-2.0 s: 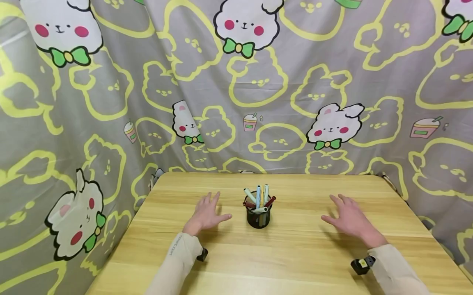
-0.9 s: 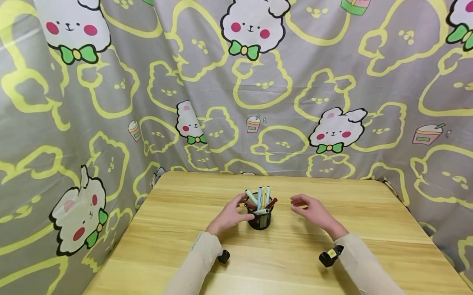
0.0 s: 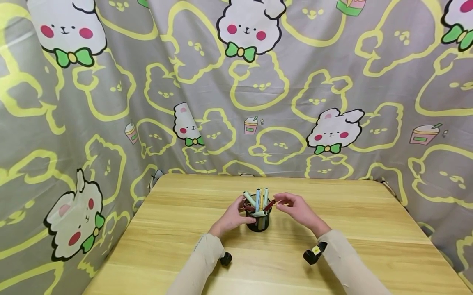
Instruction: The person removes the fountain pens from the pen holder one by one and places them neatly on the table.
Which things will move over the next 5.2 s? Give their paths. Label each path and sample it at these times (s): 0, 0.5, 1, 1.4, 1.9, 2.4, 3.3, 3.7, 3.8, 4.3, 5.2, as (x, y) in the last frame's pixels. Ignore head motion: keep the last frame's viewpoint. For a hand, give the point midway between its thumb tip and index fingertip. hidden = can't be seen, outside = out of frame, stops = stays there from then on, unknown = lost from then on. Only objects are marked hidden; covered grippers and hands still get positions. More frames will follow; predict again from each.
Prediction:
dark red fountain pen: (269, 206) (269, 207) (268, 206) (269, 206) (271, 204) (274, 201) (279, 195) (286, 192) (288, 194) (292, 202) (291, 214)
right hand: (276, 203) (272, 205) (270, 207) (271, 207) (278, 199) (282, 192) (293, 182) (299, 178) (301, 178) (299, 182) (292, 194)

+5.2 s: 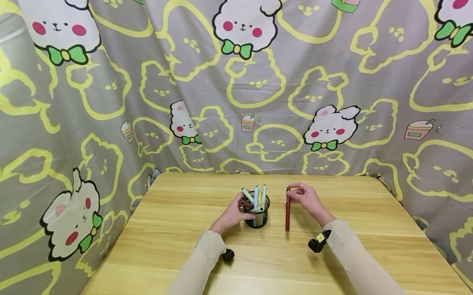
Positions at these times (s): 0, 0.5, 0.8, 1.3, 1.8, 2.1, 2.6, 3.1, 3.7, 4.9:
dark red fountain pen: (288, 211) (285, 212) (284, 214) (283, 215) (283, 215) (282, 215) (279, 216) stops
right hand: (289, 191) (286, 194) (285, 196) (284, 196) (284, 198) (282, 199) (279, 202) (279, 202) (278, 203) (278, 199)

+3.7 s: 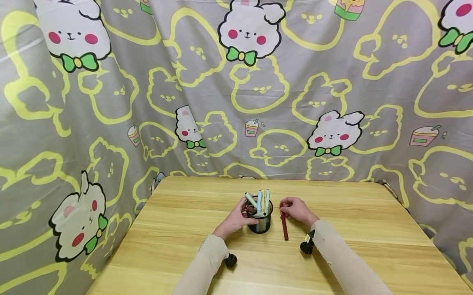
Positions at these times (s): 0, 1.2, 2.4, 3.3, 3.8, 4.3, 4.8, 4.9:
pale green fountain pen: (267, 203) (267, 203) (267, 203) (267, 203) (269, 203) (270, 200) (273, 196) (273, 195)
right hand: (281, 208) (281, 204) (268, 192) (269, 193) (272, 191) (275, 185) (280, 180) (282, 178)

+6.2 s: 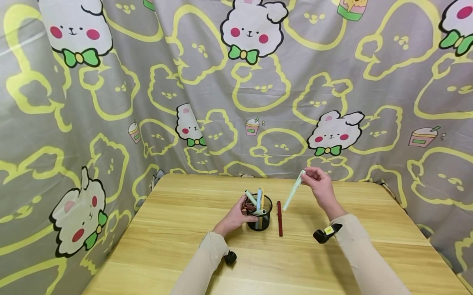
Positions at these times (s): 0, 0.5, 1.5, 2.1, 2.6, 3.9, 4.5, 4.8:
pale green fountain pen: (293, 190) (299, 201) (295, 214) (293, 217) (291, 217) (288, 220) stops
right hand: (304, 173) (305, 182) (295, 195) (292, 197) (291, 199) (287, 205) stops

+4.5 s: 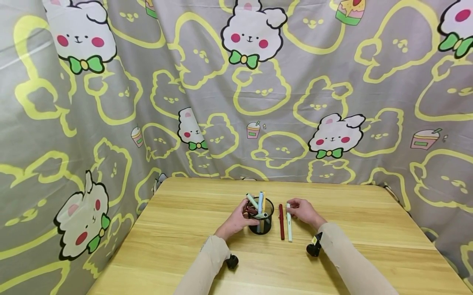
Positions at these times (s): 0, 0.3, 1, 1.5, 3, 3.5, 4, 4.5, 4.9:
right hand: (288, 208) (287, 208) (287, 208) (287, 208) (272, 212) (265, 216) (264, 218) (267, 213) (272, 204)

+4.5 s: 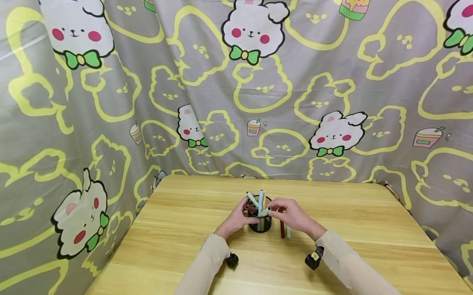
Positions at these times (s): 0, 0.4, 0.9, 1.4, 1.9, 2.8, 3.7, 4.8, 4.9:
pale green fountain pen: (263, 213) (266, 209) (270, 204) (277, 195) (291, 188) (307, 210) (304, 216) (300, 218) (300, 219)
right hand: (267, 212) (273, 202) (283, 192) (292, 183) (304, 175) (308, 187) (304, 196) (301, 201) (301, 201)

